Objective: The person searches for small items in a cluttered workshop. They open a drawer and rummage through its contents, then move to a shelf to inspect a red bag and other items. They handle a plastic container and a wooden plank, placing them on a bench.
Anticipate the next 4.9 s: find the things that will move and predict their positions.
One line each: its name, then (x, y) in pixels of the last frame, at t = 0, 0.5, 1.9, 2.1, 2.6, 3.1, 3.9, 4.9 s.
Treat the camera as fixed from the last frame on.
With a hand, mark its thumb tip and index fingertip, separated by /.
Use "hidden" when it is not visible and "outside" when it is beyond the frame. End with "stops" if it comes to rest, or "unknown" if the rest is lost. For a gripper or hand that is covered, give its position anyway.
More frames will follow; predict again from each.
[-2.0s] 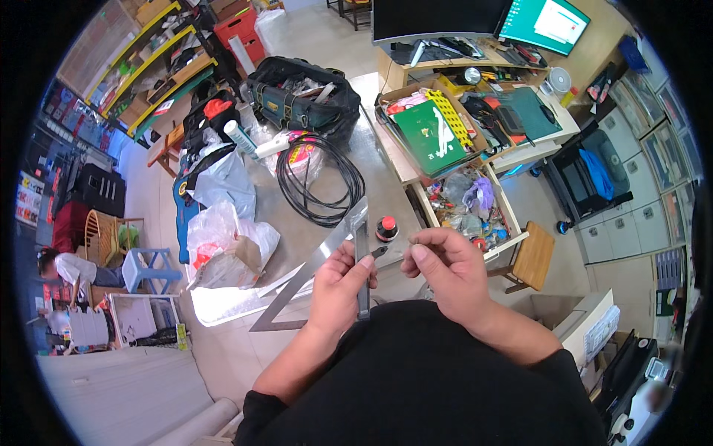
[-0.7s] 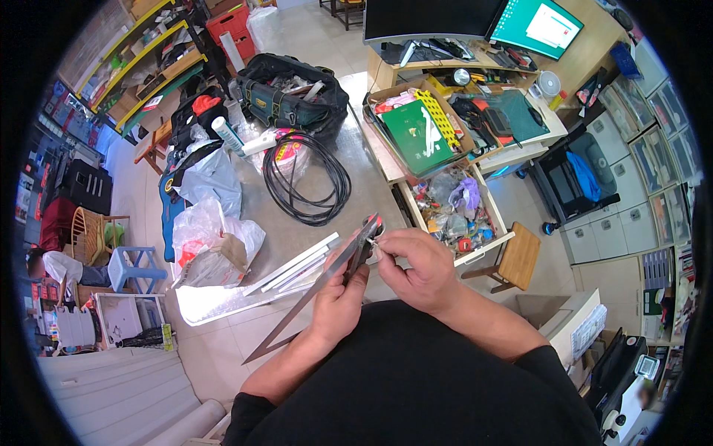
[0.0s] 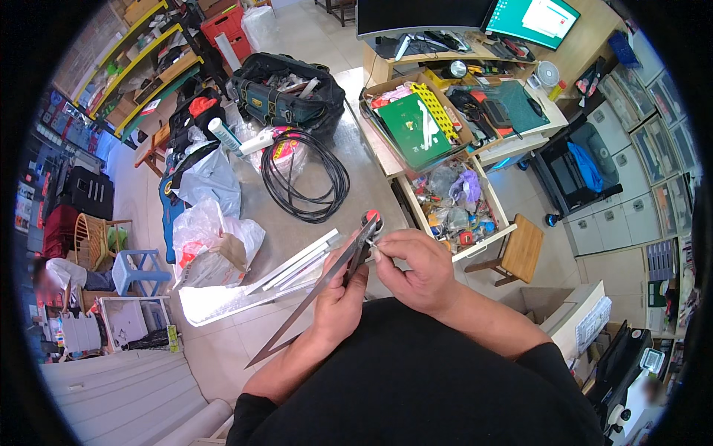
metal triangle ruler: (324, 285) (326, 285) (313, 278) (312, 276) (312, 273) (312, 274) (330, 271) (417, 261)
small metal screw: (371, 243) (373, 245) (377, 251) (379, 252) (378, 251) (379, 247) (407, 267) (488, 250)
left hand: (365, 274)/(359, 238) (364, 271)/(363, 245) (356, 264)/(354, 237) (355, 262)/(351, 233) (349, 259)/(345, 227) (346, 261)/(340, 232) (359, 272)/(357, 250) (440, 260)/(432, 249)
right hand: (380, 256)/(386, 247) (382, 258)/(387, 250) (386, 263)/(391, 256) (387, 264)/(392, 257) (386, 263)/(391, 258) (387, 259)/(385, 251) (407, 273)/(406, 267) (490, 251)/(488, 250)

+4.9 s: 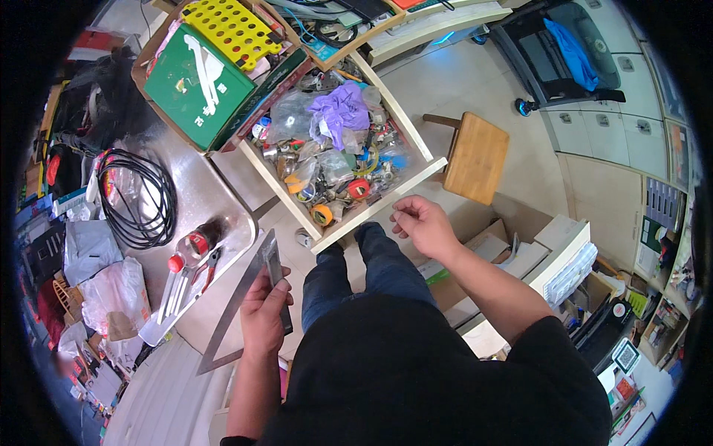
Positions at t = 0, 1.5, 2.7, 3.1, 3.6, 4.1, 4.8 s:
metal triangle ruler: (247, 301) (264, 291) (288, 264) (276, 269) (270, 287) stops
small metal screw: (393, 212) (425, 181) (331, 267) (321, 276) (307, 291) (301, 289) hidden
crumpled purple glove: (340, 111) (340, 111) (340, 111) (340, 111) (325, 130) (323, 196) (329, 199)
left hand: (284, 285)/(276, 261) (299, 272)/(293, 249) (329, 275)/(301, 242) (313, 279)/(283, 249) (299, 291)/(272, 264) (290, 286)/(267, 259) (290, 287)/(270, 262)
right hand: (396, 215)/(394, 210) (432, 177)/(426, 177) (336, 255)/(336, 271) (331, 234)/(331, 232) (338, 141)/(340, 116) (335, 191)/(326, 184) (346, 200)/(344, 181)

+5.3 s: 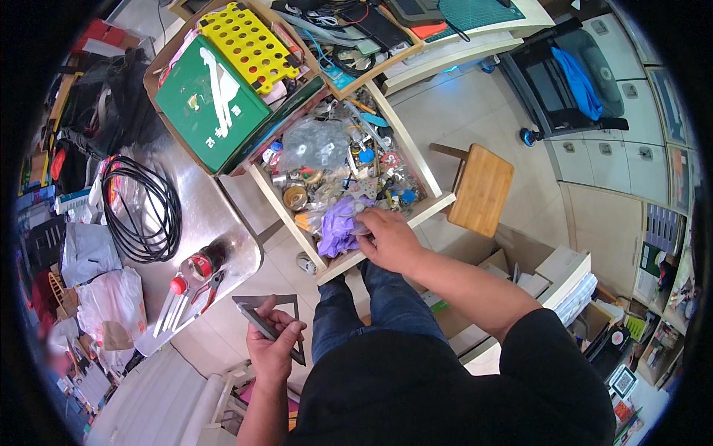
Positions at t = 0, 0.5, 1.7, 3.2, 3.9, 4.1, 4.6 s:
metal triangle ruler: (271, 320) (270, 327) (273, 322) (292, 288) (299, 282) (295, 289) (291, 319)
left hand: (297, 326)/(273, 298) (296, 331)/(272, 305) (302, 328)/(289, 306) (317, 281)/(306, 271) (325, 274)/(314, 269) (294, 274)/(304, 274) (265, 305)/(296, 299)
right hand: (362, 240)/(360, 219) (375, 170)/(379, 173) (374, 167)/(374, 162) (386, 169)/(384, 161) (341, 287)/(343, 281) (369, 219)/(372, 217) (378, 212)/(379, 199)

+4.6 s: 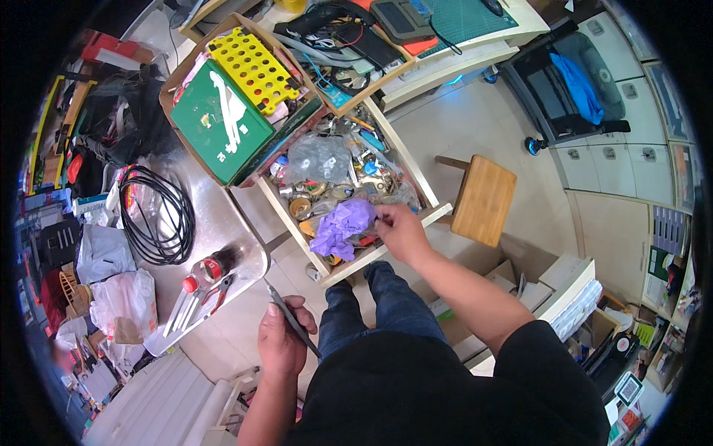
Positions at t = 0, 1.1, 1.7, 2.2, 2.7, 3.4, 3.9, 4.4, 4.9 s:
metal triangle ruler: (291, 318) (237, 363) (236, 374) (239, 382) (247, 406) (263, 437) (262, 407) (269, 386) (265, 378)
small metal screw: hidden (265, 345) (237, 352) (238, 354) hidden hidden hidden hidden hidden
left hand: (268, 304)/(297, 299) (258, 333)/(263, 312) (258, 341)/(260, 318) (260, 343)/(246, 319) (248, 361)/(212, 357) (248, 381)/(224, 393) (265, 366)/(247, 355) (284, 361)/(268, 332) (282, 355)/(266, 325)
right hand: (377, 222)/(379, 209) (287, 347)/(274, 339) (258, 355)/(244, 350) (254, 354)/(245, 350) (257, 369)/(253, 361) (275, 371)/(275, 383) (278, 365)/(281, 375) (290, 360)/(296, 366) (286, 356)/(292, 358)

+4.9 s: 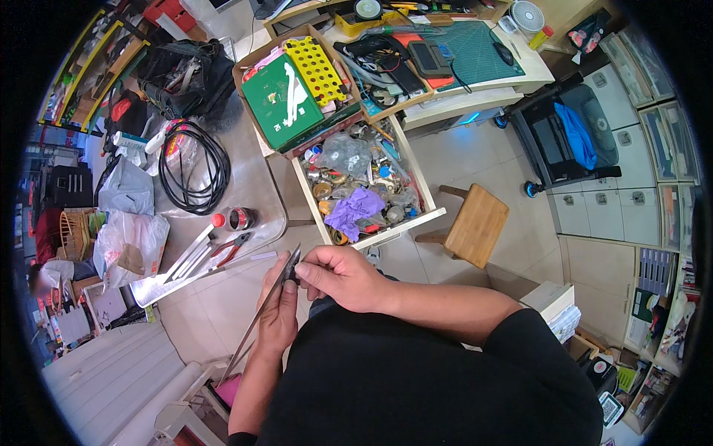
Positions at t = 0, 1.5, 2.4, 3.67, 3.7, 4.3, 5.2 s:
metal triangle ruler: (267, 303) (259, 308) (242, 297) (278, 305) (279, 306) (280, 307) (282, 323)
clear plastic bag of parts: (345, 154) (345, 154) (345, 154) (357, 171) (360, 172) (381, 159) (368, 163)
left hand: (289, 284)/(283, 255) (288, 281)/(290, 263) (267, 273)/(279, 275) (300, 281)/(308, 280) (300, 282)/(309, 281) (302, 283)/(311, 283) (302, 296)/(312, 294)
right hand: (300, 269)/(302, 279) (296, 268)/(305, 277) (395, 195)/(399, 196) (374, 183)/(376, 177) (379, 186)/(381, 180) (395, 173)/(403, 170) (369, 166)/(364, 163)

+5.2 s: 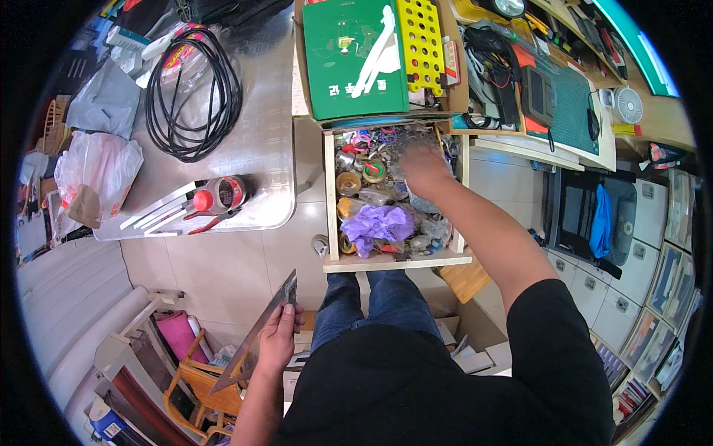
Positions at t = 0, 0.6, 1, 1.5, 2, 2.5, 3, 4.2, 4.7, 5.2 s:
crumpled purple glove: (377, 226) (377, 226) (382, 232) (394, 202) (420, 204) stops
yellow tape roll: (348, 238) (348, 238) (348, 238) (348, 238) (348, 238) (348, 238) (348, 238) (358, 236) (374, 209) hidden
clear container with orange cap: (353, 207) (353, 207) (353, 207) (353, 207) (353, 207) (353, 207) (382, 185) (390, 178) stops
left hand: (287, 306)/(298, 305) (285, 309)/(294, 309) (283, 309)/(292, 310) (281, 312)/(291, 313) (274, 307)/(284, 310) (278, 302)/(289, 302) (282, 310)/(294, 310) (287, 308)/(299, 308) stops
right hand: (412, 171)/(406, 163) (382, 210)/(378, 182) (388, 227)/(386, 224) (406, 192)/(406, 187) (412, 257)/(411, 231) (378, 261)/(366, 247) (385, 221)/(382, 216) (369, 247)/(366, 237) (377, 226)/(381, 213) (377, 230)/(371, 221)

